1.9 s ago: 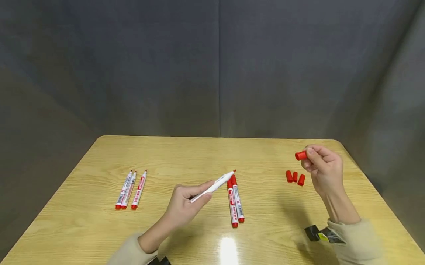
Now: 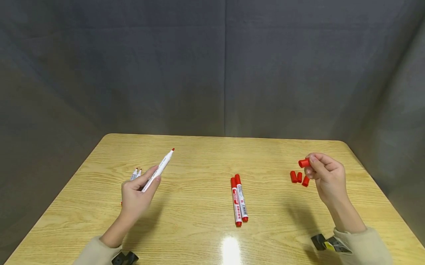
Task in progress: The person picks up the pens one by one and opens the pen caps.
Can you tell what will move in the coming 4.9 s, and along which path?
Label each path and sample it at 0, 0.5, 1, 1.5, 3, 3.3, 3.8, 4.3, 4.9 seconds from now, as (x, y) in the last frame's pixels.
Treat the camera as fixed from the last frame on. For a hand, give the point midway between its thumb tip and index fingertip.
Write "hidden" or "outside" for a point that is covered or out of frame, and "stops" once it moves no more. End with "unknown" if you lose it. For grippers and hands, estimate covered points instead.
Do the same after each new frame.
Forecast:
white marker with red tip: (158, 171) (142, 169) (126, 170) (115, 169) (117, 174) (119, 176) (122, 181) (123, 184) (126, 186)
red marker cap: (305, 163) (307, 164) (306, 166) (308, 167) (316, 167) (319, 167) (324, 168) (328, 169) (328, 169)
left hand: (163, 171) (147, 170) (133, 169) (124, 168) (126, 171) (127, 173) (129, 178) stops
right hand: (304, 157) (305, 158) (305, 160) (307, 161) (315, 161) (318, 161) (323, 162) (327, 163) (327, 163)

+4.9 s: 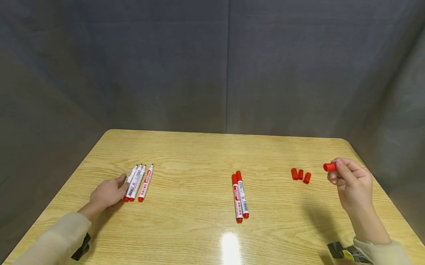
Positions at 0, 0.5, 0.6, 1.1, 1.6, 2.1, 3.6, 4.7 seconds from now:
red marker cap: (330, 166) (325, 168) (323, 169) (316, 171) (318, 173) (318, 174) (314, 179) (314, 180)
left hand: (133, 176) (130, 173) (129, 172) (136, 165) (142, 162) (147, 163) (155, 164) (209, 181)
right hand: (329, 161) (323, 162) (321, 162) (313, 163) (315, 164) (313, 166) (309, 174) (314, 169)

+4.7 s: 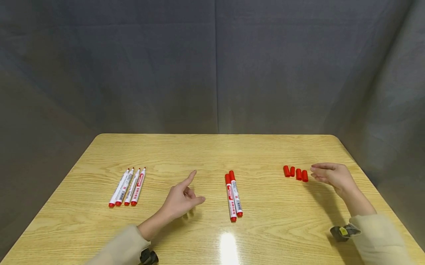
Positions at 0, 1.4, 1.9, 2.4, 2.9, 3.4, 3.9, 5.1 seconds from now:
white marker with red tip: (230, 198) (230, 197) (224, 195) (225, 193) (222, 180) (230, 180) (230, 185) (227, 196)
red marker cap: (228, 179) (227, 179) (226, 178) (228, 174) (225, 158) (235, 159) (237, 164) hidden
left hand: (202, 181) (231, 193) (226, 191) (226, 189) (221, 178) (227, 183) (229, 185) (225, 194)
right hand: (305, 166) (279, 169) (271, 172) (267, 173) (259, 169) (242, 155) (235, 157) unknown

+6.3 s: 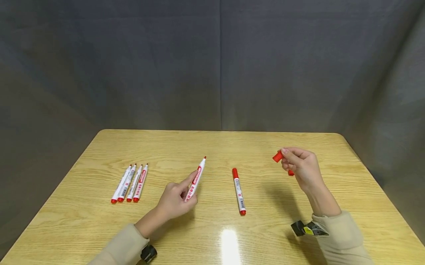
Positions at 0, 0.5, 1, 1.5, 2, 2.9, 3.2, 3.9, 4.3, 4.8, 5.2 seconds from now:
white marker with red tip: (195, 181) (184, 176) (169, 170) (160, 171) (154, 176) (152, 181) (150, 181) (161, 180) stops
red marker cap: (278, 156) (280, 157) (281, 157) (283, 157) (285, 157) (287, 157) (287, 156) (296, 159) (304, 161) (312, 164) (317, 169)
left hand: (198, 180) (188, 174) (174, 168) (165, 169) (159, 174) (158, 179) (158, 177) (156, 169) stops
right hand: (277, 151) (279, 152) (280, 152) (282, 152) (284, 152) (287, 152) (287, 152) (295, 153) (300, 155) (308, 158) (312, 161)

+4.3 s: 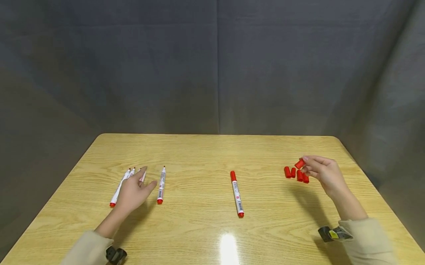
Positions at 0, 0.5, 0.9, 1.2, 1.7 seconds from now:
red marker cap: (300, 163) (308, 166) (313, 171) (313, 175) hidden
right hand: (297, 157) (304, 160) (308, 163) (307, 168) unknown

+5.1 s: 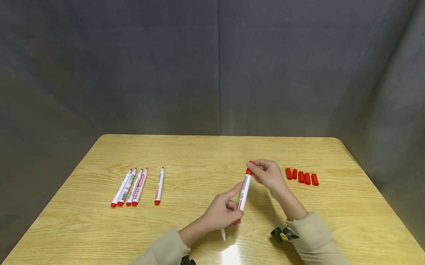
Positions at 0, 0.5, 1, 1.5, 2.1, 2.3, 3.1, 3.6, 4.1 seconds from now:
white marker with red tip: (244, 192) (242, 191) (242, 201) (226, 193) (201, 187) (194, 183) (166, 178) (152, 174) (134, 173)
red marker cap: (250, 169) (252, 169) (266, 166) (279, 163) (276, 168) (277, 169) (281, 172) stops
left hand: (244, 192) (243, 189) (239, 197) (225, 196) (203, 187) (195, 184) (170, 179) (157, 176) (142, 174)

